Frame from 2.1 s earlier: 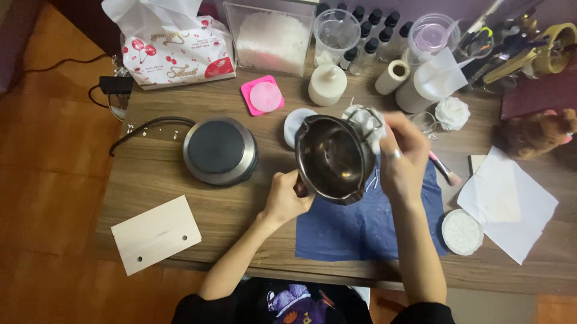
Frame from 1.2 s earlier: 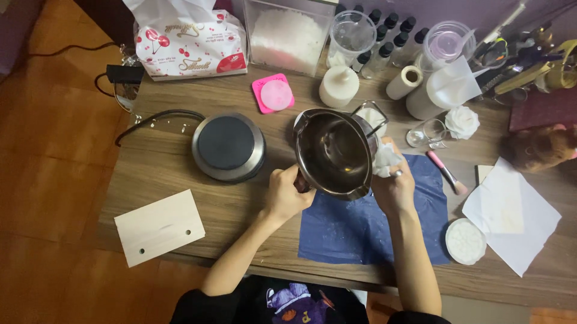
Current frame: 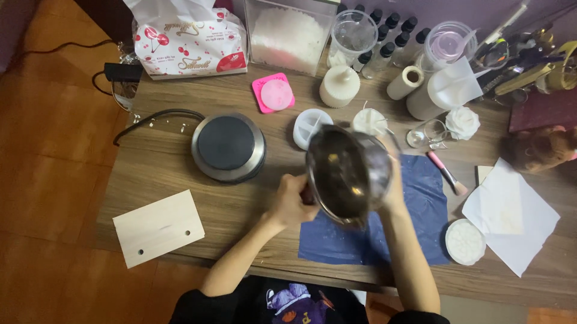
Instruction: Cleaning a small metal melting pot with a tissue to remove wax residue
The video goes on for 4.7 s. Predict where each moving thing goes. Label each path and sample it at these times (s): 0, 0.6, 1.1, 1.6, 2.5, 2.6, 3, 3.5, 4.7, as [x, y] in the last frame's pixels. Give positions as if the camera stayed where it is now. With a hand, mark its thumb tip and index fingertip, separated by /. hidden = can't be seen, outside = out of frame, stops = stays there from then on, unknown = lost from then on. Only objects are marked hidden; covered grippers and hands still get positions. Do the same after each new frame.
small metal melting pot: [347, 173] [323, 141] [331, 137] [327, 132] [329, 129] [334, 133] [346, 129] [329, 123] [222, 150]
crumpled white tissue: hidden hidden hidden hidden [365, 143] [364, 145] [375, 144] [404, 135] [304, 191]
left hand: [321, 198]/[309, 199] [307, 174]/[292, 181] [309, 171]/[292, 181] [313, 170]/[296, 178] [315, 172]/[309, 163] [321, 173]/[312, 168] [333, 178]/[332, 180] [318, 170]/[314, 177] [213, 204]/[204, 211]
right hand: [346, 177]/[366, 149] [306, 291]/[287, 269] [300, 295]/[291, 280] [296, 291]/[292, 288] [353, 149]/[354, 142] [351, 147]/[353, 144] [371, 137]/[369, 148] [414, 136]/[411, 130] [309, 194]/[308, 190]

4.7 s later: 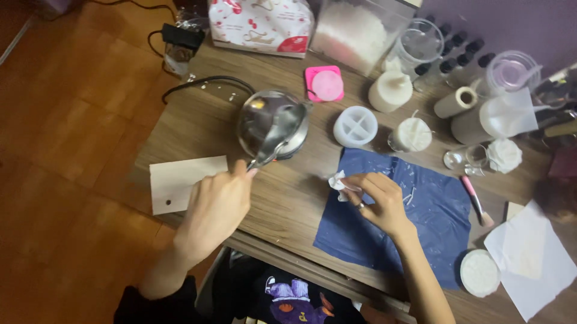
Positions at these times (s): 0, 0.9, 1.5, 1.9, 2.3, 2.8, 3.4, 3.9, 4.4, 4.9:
small metal melting pot: [273, 124] [277, 123] [280, 115] [280, 113] [282, 109] [284, 106] [281, 109] [283, 108] [295, 105] [296, 106]
crumpled white tissue: [339, 184] [320, 151] [301, 143] [288, 138] [276, 134] [274, 123] [273, 117] [280, 111] [286, 105] [286, 109]
left hand: [253, 173]/[241, 179] [259, 165]/[243, 176] [258, 156]/[245, 164] [243, 154]/[241, 160] [243, 145]/[244, 153] [243, 131]/[244, 141] [240, 131]/[238, 142] [243, 136]/[240, 139] [252, 144]/[259, 112] [212, 142]/[246, 149]
right hand: [343, 188]/[343, 184] [328, 155]/[324, 152] [295, 123]/[290, 124] [289, 131]/[287, 130] [279, 132]/[280, 128] [279, 120]/[279, 118] [279, 128]/[278, 112] [301, 116]/[296, 119] [292, 121]/[288, 110] [288, 121]/[285, 124]

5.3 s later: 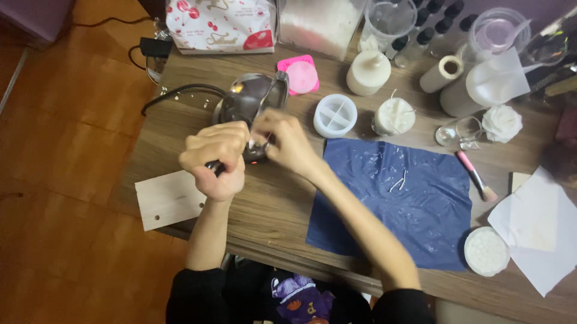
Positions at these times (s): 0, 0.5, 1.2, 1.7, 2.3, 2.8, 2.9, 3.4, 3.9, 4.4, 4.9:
crumpled white tissue: [257, 140] [251, 139] [245, 142] [243, 144] [245, 145] [261, 123] [255, 129] [276, 116] [266, 122] [264, 119] [270, 112]
left hand: [192, 180]/[232, 175] [190, 163]/[220, 169] [183, 155]/[208, 168] [188, 148]/[204, 162] [197, 162]/[207, 170] [208, 164]/[212, 168] [201, 166]/[209, 168] [211, 176]/[212, 175] [208, 176]/[210, 175] [207, 179]/[209, 175] [210, 185]/[212, 179]
right hand: [250, 140]/[253, 138] [245, 138]/[247, 133] [272, 164]/[242, 137] [269, 186]/[243, 137] [264, 187]/[243, 140] [284, 168]/[259, 132] [282, 169]/[256, 134] [288, 146]/[270, 124] [293, 146]/[270, 119] [293, 150]/[265, 114] [290, 139]/[263, 117]

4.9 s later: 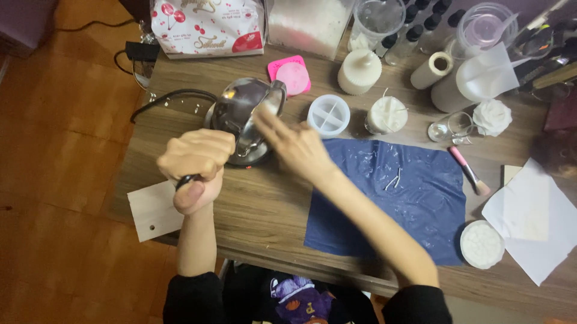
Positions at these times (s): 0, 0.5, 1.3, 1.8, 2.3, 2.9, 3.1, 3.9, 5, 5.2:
crumpled white tissue: [261, 113] [245, 137] [257, 114] [244, 115] [247, 119] [249, 128] [236, 139] [230, 140] [238, 133] [217, 132]
left hand: [203, 195]/[205, 186] [198, 197]/[199, 190] [201, 204]/[203, 195] [195, 192]/[204, 166] [232, 177]/[221, 173] [233, 172]/[222, 169] [232, 173]/[223, 175] [235, 170]/[225, 176] [235, 169]/[224, 173] [227, 169]/[222, 178]
right hand: [283, 140]/[254, 119] [273, 179]/[247, 139] [272, 166]/[255, 118] [247, 182]/[246, 119] [271, 168]/[259, 118] [251, 198]/[251, 134] [247, 205]/[241, 144] [224, 202]/[223, 144] [236, 196]/[241, 130] [227, 178]/[216, 128]

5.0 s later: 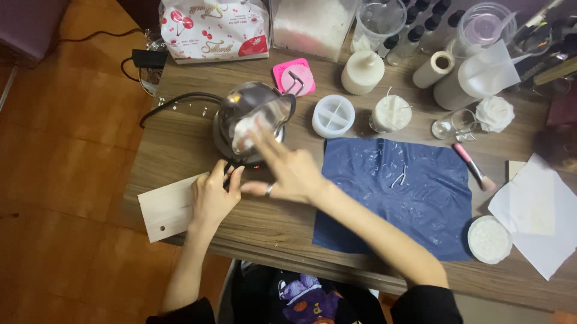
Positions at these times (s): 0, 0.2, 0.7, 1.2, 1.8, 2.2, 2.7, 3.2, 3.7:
small metal melting pot: [253, 119] [248, 115] [246, 117] [252, 117] [297, 147] [320, 156] [269, 128] [149, 126] [149, 129]
crumpled white tissue: [245, 132] [226, 131] [258, 128] [249, 121] [411, 132] [357, 159] [317, 258] [331, 246] [329, 250]
left hand: [241, 169]/[231, 173] [234, 168]/[229, 177] [232, 175]/[232, 177] [236, 178]/[227, 169] [249, 181]/[251, 174] [269, 179]/[267, 174] [268, 188]/[274, 192] [180, 185]/[194, 185] [174, 189]/[191, 189]
right hand: [244, 194]/[248, 130] [237, 174]/[224, 128] [246, 176]/[261, 139] [235, 176]/[254, 129] [407, 145]/[410, 131] [359, 184]/[355, 163] [311, 274]/[309, 265] [336, 247]/[326, 242] [342, 240]/[328, 240]

